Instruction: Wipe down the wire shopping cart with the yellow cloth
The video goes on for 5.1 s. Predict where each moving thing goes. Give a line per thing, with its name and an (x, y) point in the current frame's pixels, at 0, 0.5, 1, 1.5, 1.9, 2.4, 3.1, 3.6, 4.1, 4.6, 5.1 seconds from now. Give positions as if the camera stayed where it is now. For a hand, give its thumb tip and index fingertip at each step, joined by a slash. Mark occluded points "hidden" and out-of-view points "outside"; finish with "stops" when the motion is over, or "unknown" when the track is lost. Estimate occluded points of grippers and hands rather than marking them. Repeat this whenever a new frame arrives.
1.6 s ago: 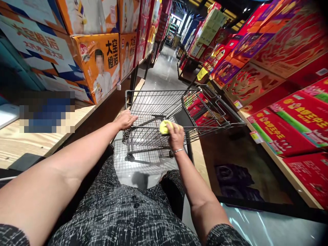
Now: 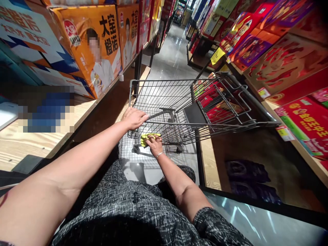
wire shopping cart: (177, 111) (175, 110) (176, 110) (178, 110) (178, 107) (176, 108) (176, 107) (173, 105) (174, 103) (170, 102) (171, 105)
yellow cloth: (149, 139) (171, 126) (147, 125) (193, 119) (169, 118) (153, 136) (160, 131) (189, 126) (179, 125) (173, 116) (178, 140)
left hand: (148, 115)/(146, 118) (141, 109)/(139, 110) (141, 109)/(144, 111) (139, 106)/(139, 107) (148, 111)/(150, 112) (147, 110)/(148, 112) (155, 108)/(157, 111) (153, 105)/(153, 109) (165, 112)/(166, 110) (165, 109)/(164, 112) (165, 108)/(164, 111)
right hand: (149, 143)/(144, 142) (172, 128)/(168, 124) (150, 129)/(144, 125) (202, 128)/(196, 117) (173, 125)/(168, 116) (152, 139)/(149, 139) (158, 136)/(155, 134) (191, 129)/(187, 125) (183, 131)/(179, 125) (176, 125)/(172, 115) (180, 143)/(175, 140)

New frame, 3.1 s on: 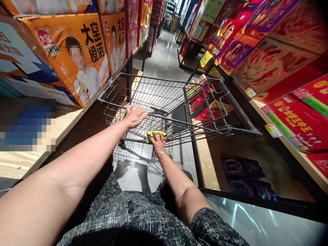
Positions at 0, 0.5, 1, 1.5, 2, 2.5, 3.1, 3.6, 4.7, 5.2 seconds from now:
wire shopping cart: (167, 111) (164, 110) (164, 108) (161, 106) (162, 109) (163, 111) (163, 112) (159, 112) (160, 112) (164, 107)
yellow cloth: (154, 136) (181, 130) (171, 129) (165, 120) (173, 143) (203, 131) (221, 124) (236, 128) (191, 129) (185, 117)
left hand: (146, 113)/(148, 116) (143, 110)/(145, 114) (156, 117)/(157, 115) (156, 114)/(156, 117) (155, 113)/(156, 116) (156, 115)/(155, 118) (155, 122)/(156, 118) (156, 127)/(155, 116) (178, 127)/(183, 126) (163, 111)/(159, 120)
right hand: (152, 141)/(149, 138) (184, 133)/(180, 128) (176, 134)/(171, 129) (168, 129)/(164, 119) (174, 146)/(169, 144) (202, 139)/(200, 130) (232, 132)/(225, 124) (246, 132)/(235, 126) (206, 135)/(190, 124) unknown

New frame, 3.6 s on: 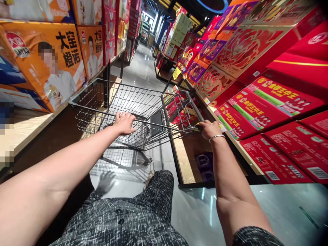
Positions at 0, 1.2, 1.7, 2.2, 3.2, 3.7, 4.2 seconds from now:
wire shopping cart: (138, 116) (139, 115) (142, 111) (141, 111) (144, 113) stops
yellow cloth: (198, 126) (164, 127) (160, 119) (156, 112) (163, 125) (159, 139) (179, 131)
left hand: (136, 129)/(135, 120) (155, 127)/(159, 127) (141, 114)/(139, 123) (133, 110)/(136, 118) (131, 110)/(134, 118) (124, 109)/(125, 114) (132, 117)/(132, 113)
right hand: (204, 128)/(198, 125) (175, 131)/(163, 124) unknown

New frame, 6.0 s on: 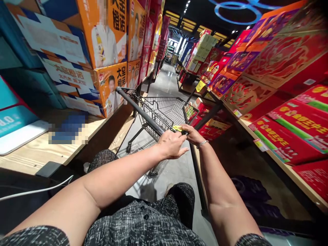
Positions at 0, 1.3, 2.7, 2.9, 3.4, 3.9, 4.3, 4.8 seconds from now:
wire shopping cart: (160, 118) (169, 125) (165, 138) stops
yellow cloth: hidden (147, 117) (156, 103) (152, 103) (155, 123) (163, 131) (175, 108) (166, 139)
left hand: (189, 149)/(184, 139) (137, 111)/(134, 111) (151, 103)/(145, 91) (147, 100)/(139, 89) (147, 103)/(139, 86) (145, 103)/(139, 86) (144, 104)/(139, 87) (146, 104)/(141, 89)

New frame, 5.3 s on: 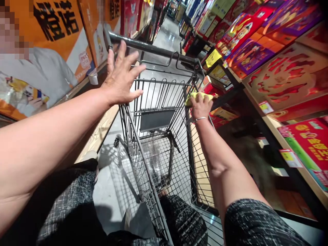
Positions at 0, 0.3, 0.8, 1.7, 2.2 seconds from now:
yellow cloth: (196, 98) (168, 138) (134, 152) (176, 151) (200, 126)
left hand: (143, 93)/(145, 70) (141, 99)/(142, 91) (144, 94)/(143, 87) (156, 114)/(157, 97) (160, 109)/(161, 93)
right hand: (194, 102)/(190, 98) (170, 140)/(168, 135) (135, 156)/(131, 149) (177, 154)/(172, 150) (195, 130)/(193, 128)

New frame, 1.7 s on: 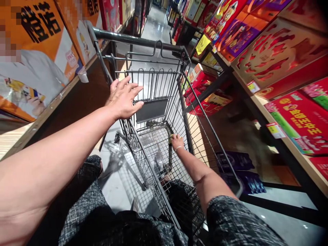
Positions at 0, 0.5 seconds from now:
yellow cloth: (172, 139) (191, 112)
right hand: (173, 141)/(168, 138) (187, 116)/(186, 115)

